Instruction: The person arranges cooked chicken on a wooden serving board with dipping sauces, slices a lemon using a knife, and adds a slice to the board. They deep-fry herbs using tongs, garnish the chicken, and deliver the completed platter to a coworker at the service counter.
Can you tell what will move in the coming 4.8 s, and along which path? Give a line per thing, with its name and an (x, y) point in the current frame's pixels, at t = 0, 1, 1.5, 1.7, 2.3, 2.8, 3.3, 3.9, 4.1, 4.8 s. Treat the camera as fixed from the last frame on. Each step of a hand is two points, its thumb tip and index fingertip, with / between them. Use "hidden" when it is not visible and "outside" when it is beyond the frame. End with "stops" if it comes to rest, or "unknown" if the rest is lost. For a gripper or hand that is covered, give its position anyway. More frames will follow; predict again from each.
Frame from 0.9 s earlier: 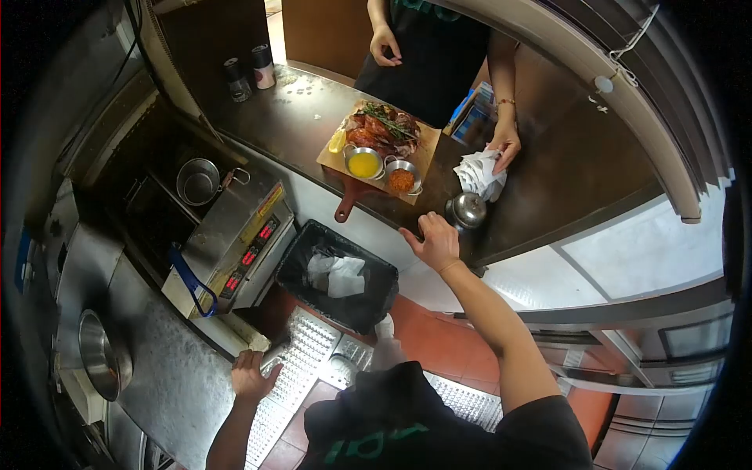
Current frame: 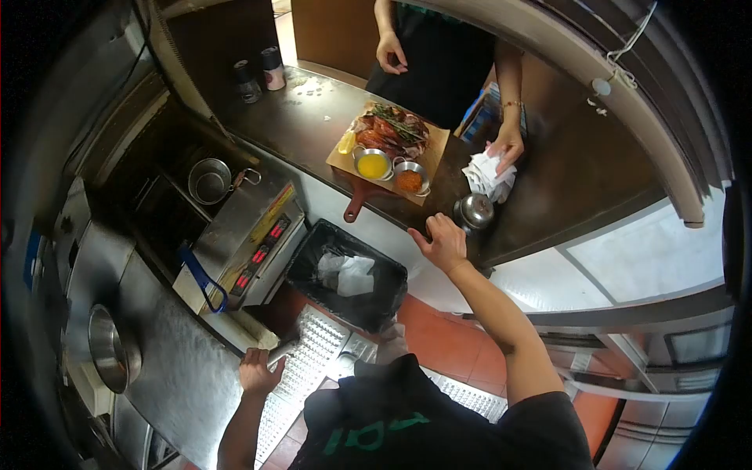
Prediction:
fried green herb sprigs: (396, 122) (396, 122) (392, 107) (386, 106) (381, 105) (362, 113) stops
right hand: (411, 232)/(431, 232) (353, 174)/(354, 165) (334, 127)/(348, 114) (332, 133)/(348, 119) (334, 129)/(347, 119) (366, 245)/(369, 237) (418, 243)/(424, 221) stops

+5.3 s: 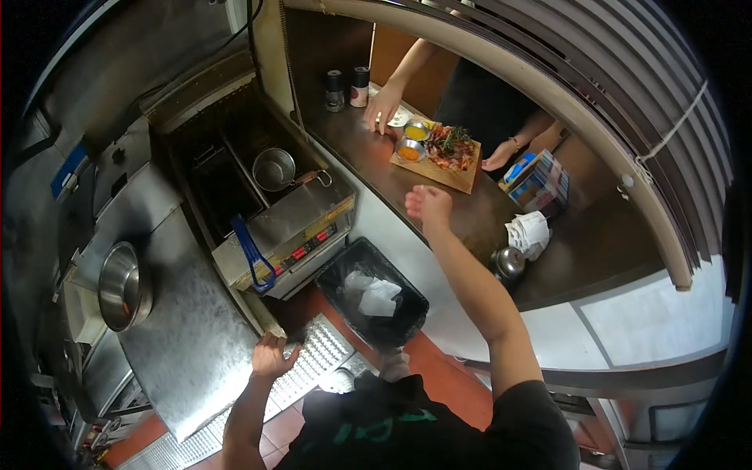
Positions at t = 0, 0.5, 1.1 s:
right hand: (421, 188)/(416, 190) (412, 152)/(407, 158) (401, 153)/(390, 165)

